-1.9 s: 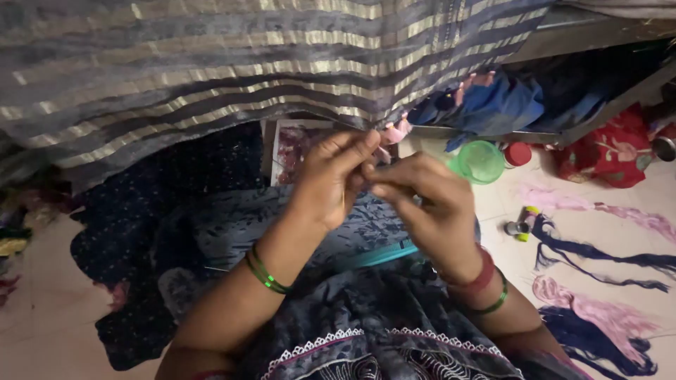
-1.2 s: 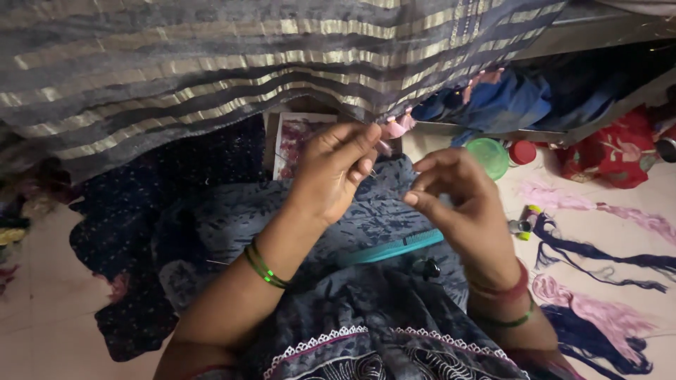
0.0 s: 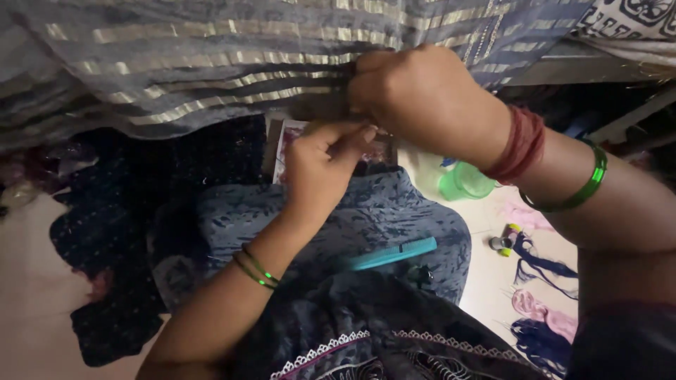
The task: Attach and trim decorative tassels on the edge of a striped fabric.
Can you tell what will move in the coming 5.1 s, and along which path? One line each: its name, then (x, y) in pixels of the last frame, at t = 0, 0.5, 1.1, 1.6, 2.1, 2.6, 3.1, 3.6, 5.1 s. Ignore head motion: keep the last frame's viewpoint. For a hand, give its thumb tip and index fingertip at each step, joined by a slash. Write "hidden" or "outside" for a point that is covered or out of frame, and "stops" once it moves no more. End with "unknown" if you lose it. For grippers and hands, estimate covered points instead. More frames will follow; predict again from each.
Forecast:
grey fabric with gold stripes: (290, 53) (287, 58) (298, 53) (283, 59) (308, 55) (294, 57) (304, 58) (302, 52) (300, 57)
pink thread bundle with needle: hidden hidden hidden (348, 173) (360, 168) (373, 163) (375, 160) hidden hidden
left hand: (368, 133)/(364, 126) (362, 141)/(364, 135) (359, 142)/(362, 135) (358, 147)/(359, 137) (376, 155)/(384, 139) (374, 146)/(364, 139) (377, 146)/(369, 139) (383, 148)/(380, 145) (370, 159)/(373, 154)
right hand: (365, 112)/(368, 108) (374, 155)/(377, 134) (369, 128)/(365, 111) (408, 145)/(392, 133) (384, 129)/(380, 122) (388, 130)/(384, 134) (388, 136)/(387, 137) (386, 136)/(392, 133) (401, 117)/(401, 113)

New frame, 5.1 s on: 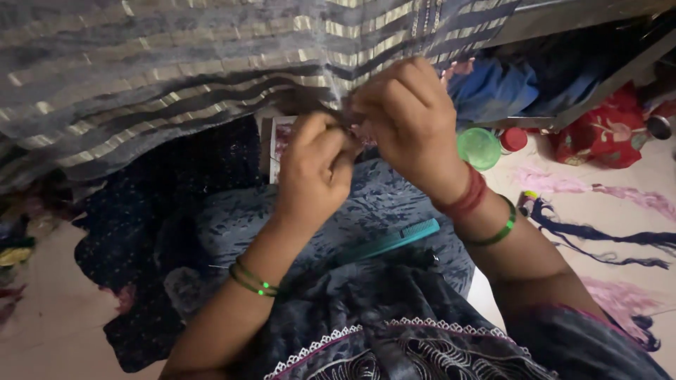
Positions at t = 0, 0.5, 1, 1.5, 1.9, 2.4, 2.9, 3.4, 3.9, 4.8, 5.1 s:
grey fabric with gold stripes: (254, 58) (262, 55) (258, 56) (255, 57) (257, 57) (260, 54) (260, 60) (269, 49) (270, 53) (220, 55) (206, 56)
black-handled scissors: hidden hidden hidden hidden hidden hidden hidden hidden hidden (395, 276) (437, 303)
pink thread bundle with needle: hidden hidden hidden (351, 161) (349, 161) (346, 161) (333, 152) (348, 167) (346, 160) (318, 138) (321, 126)
thin gold thread: hidden hidden hidden hidden hidden hidden hidden (380, 138) (360, 145) hidden hidden
left hand: (346, 153)/(347, 148) (352, 127)/(383, 109) (355, 126)/(363, 108) (344, 123)/(338, 129) (354, 131)/(356, 130) (344, 127)/(345, 122) (358, 139)/(350, 134) (361, 147)/(357, 142) (330, 124)/(326, 127) (323, 120)/(314, 119) (325, 94)/(319, 95)
right hand: (368, 106)/(365, 102) (382, 141)/(375, 129) (379, 144)/(377, 131) (398, 140)/(371, 129) (389, 133)/(381, 126) (372, 119)/(360, 83) (372, 131)/(361, 118) (428, 115)/(435, 102) (392, 144)/(396, 137) (450, 303)/(428, 271) (455, 320)/(444, 289)

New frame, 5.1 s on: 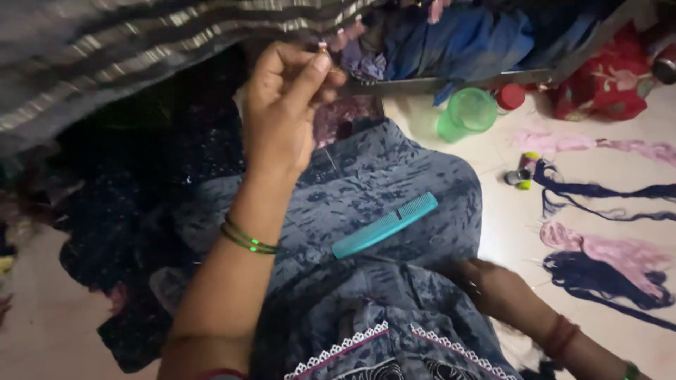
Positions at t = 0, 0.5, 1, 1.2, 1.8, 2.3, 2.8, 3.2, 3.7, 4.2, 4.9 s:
grey fabric with gold stripes: (180, 26) (186, 6) (173, 25) (176, 26) (190, 16) (188, 19) (163, 39) stops
black-handled scissors: (449, 274) (471, 274) (409, 151) (410, 143) (445, 97) (379, 77) (420, 104) (421, 221) (421, 242) stops
pink thread bundle with needle: (320, 100) (335, 97) (300, 126) (293, 126) (316, 118) (311, 125) (301, 139) (293, 206) (307, 186) (510, 73) (454, 211)
navy thread bundle with needle: hidden hidden hidden hidden hidden hidden hidden hidden (174, 241) (190, 222) (357, 171)
left hand: (322, 62)/(315, 64) (333, 63)/(326, 66) (296, 97)/(288, 100) (294, 96)/(289, 99) (319, 84)/(326, 83) (316, 91)/(330, 93) (304, 120)/(311, 117) (292, 254)/(305, 258) (278, 238)/(293, 240) (249, 261)/(244, 253) (351, 191)/(338, 180)
right hand: (467, 290)/(454, 259) (501, 311)/(469, 291) (443, 195)/(450, 186) (453, 186)/(455, 181) (502, 145)/(489, 98) (444, 115)/(436, 66) (478, 142)/(463, 113) (450, 228)/(426, 219) (337, 153)/(329, 153) (559, 78)/(569, 55) (372, 193)/(359, 180)

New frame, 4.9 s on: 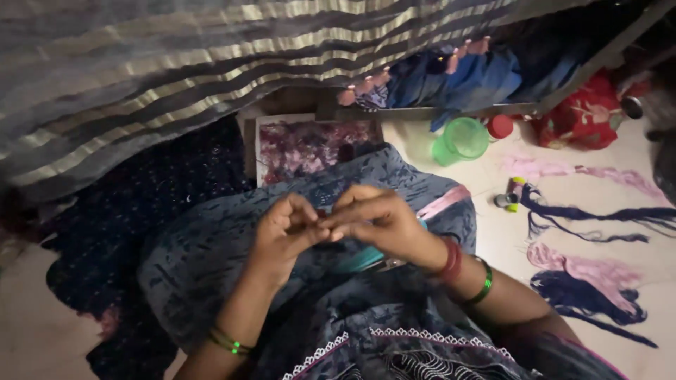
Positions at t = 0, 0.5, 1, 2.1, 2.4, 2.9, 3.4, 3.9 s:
grey fabric with gold stripes: (238, 47) (238, 47) (209, 63) (203, 86) (219, 78) (214, 86) (212, 81) (210, 69)
navy thread bundle with needle: (322, 216) (289, 201) hidden hidden (309, 213) (326, 155) (341, 217) (317, 183)
left hand: (324, 227)/(312, 216) (308, 189)/(305, 174) (315, 162)/(312, 153) (337, 153)/(350, 152) (326, 146)/(337, 161) (312, 151)/(327, 156) (316, 170)/(321, 171) (317, 173)/(330, 168)
right hand: (341, 233)/(328, 221) (434, 146)/(430, 143) (341, 162)/(339, 165) (347, 147)/(357, 136) (339, 161)/(350, 166) (408, 92)/(423, 81) (476, 180)/(488, 165) (349, 154)/(331, 153)

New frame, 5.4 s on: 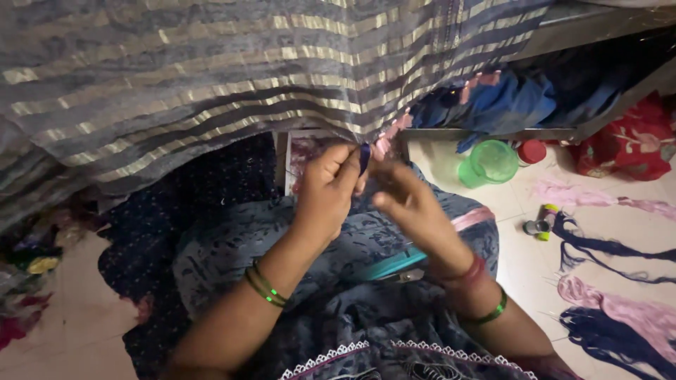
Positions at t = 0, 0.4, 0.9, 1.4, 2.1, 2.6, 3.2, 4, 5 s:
grey fabric with gold stripes: (269, 69) (277, 60) (298, 51) (303, 56) (274, 67) (271, 74) (268, 80) (272, 68) (275, 74)
navy thread bundle with needle: (364, 158) (354, 154) (355, 163) (355, 171) (367, 163) (365, 162) (363, 161) hidden hidden
left hand: (361, 154)/(375, 162) (349, 147)/(351, 141) (370, 138)/(375, 138) (364, 136)/(365, 136) (352, 136)/(358, 140) (363, 149)/(365, 154) (356, 138)/(361, 145) (355, 157)/(360, 152) (353, 154)/(350, 149)
right hand: (370, 194)/(369, 169) (373, 136)/(364, 147) (416, 148)/(423, 141) outside (480, 197)/(467, 189) (362, 199)/(344, 161) (424, 204)/(422, 177) (344, 159)/(323, 150) (372, 167)/(357, 153)

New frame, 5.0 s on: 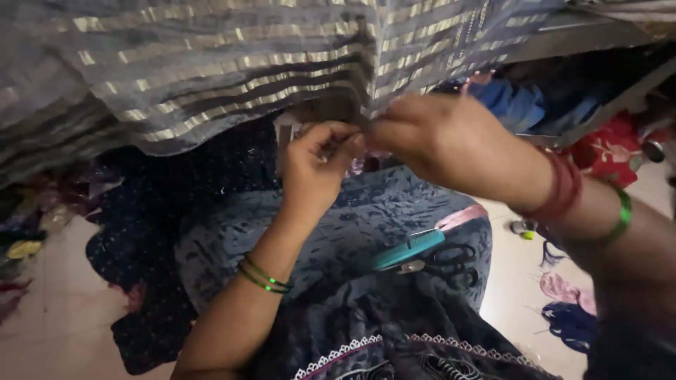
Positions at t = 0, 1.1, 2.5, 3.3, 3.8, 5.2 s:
right hand: (386, 152)/(372, 137) (356, 113)/(347, 106) (381, 125)/(384, 118) (380, 134)/(375, 118) (389, 133)/(388, 124) (391, 142)/(391, 132)

